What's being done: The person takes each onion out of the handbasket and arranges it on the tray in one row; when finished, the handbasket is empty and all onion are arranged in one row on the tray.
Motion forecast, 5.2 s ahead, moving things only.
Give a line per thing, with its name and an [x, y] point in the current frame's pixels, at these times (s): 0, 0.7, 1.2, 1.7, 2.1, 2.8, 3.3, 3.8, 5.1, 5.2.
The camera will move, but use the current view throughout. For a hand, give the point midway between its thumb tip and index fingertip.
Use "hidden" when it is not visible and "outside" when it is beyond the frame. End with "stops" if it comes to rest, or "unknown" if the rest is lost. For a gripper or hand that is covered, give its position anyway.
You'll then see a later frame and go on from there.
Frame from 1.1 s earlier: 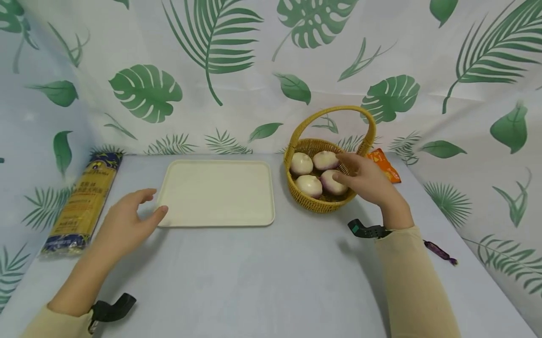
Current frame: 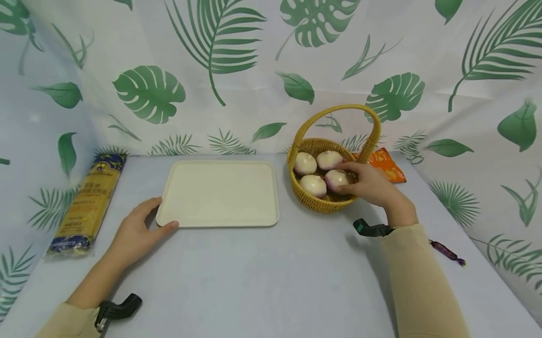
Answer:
white and purple onion: [337, 180] [337, 181] [342, 176] [345, 171] [340, 167] [308, 167] [268, 157] [238, 153] [187, 153] [184, 155]
right hand: [342, 177] [343, 178] [348, 172] [351, 168] [345, 166] [312, 166] [273, 156] [243, 151] [196, 150] [193, 152]

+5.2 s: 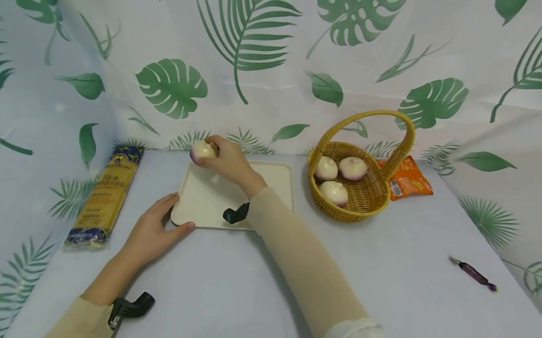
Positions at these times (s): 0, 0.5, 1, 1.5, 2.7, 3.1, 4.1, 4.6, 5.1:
white and purple onion: [202, 153] [196, 160] stops
right hand: [212, 150] [205, 154] [203, 158] [204, 156] [226, 161] [246, 167] [349, 137] [366, 136] [354, 146]

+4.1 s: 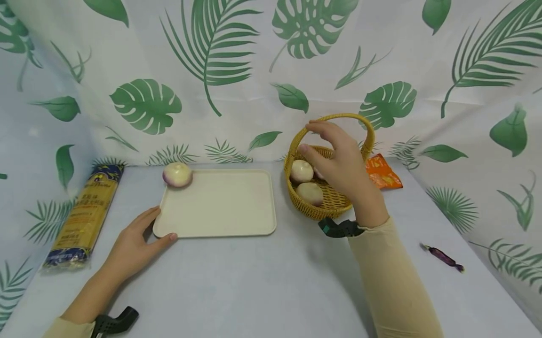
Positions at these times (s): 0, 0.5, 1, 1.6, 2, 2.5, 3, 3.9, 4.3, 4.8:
white and purple onion: [309, 194] [309, 194] [309, 194] [309, 194] [309, 194] [309, 194] [311, 191] [311, 173] [302, 167] [270, 168]
right hand: [312, 139] [328, 137] [322, 147] [317, 174] [317, 182] [317, 187] [320, 184] [324, 168] [314, 163] [282, 164]

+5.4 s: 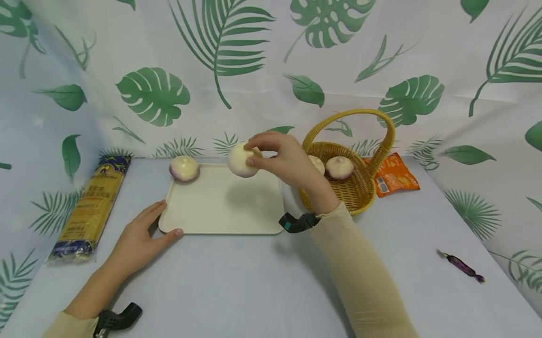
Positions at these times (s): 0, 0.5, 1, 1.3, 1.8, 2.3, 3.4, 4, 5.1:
white and purple onion: [245, 160] [228, 156] [218, 161] [213, 162] [209, 166] [211, 170] stops
right hand: [255, 155] [238, 150] [230, 155] [224, 157] [219, 161] [222, 164] [222, 159] [217, 154] [240, 140]

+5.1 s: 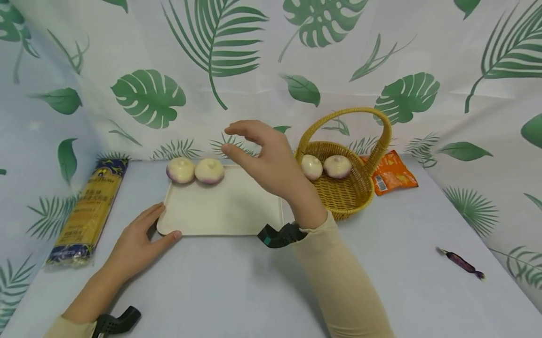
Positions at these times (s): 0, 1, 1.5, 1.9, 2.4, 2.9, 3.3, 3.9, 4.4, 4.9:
right hand: [235, 140] [313, 122] [343, 132] [338, 144] [325, 150] [318, 153] [314, 164] [311, 168] [312, 169] [318, 165]

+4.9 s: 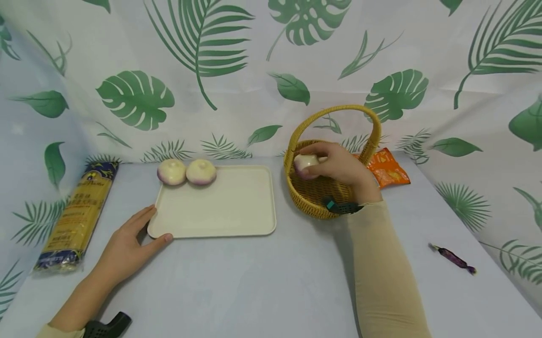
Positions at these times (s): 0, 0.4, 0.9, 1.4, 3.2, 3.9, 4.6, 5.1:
white and purple onion: [307, 165] [316, 159] [323, 155] [315, 150] [229, 157] [229, 167] [226, 170] [227, 171]
right hand: [309, 164] [318, 155] [326, 151] [319, 148] [233, 154] [233, 163] stops

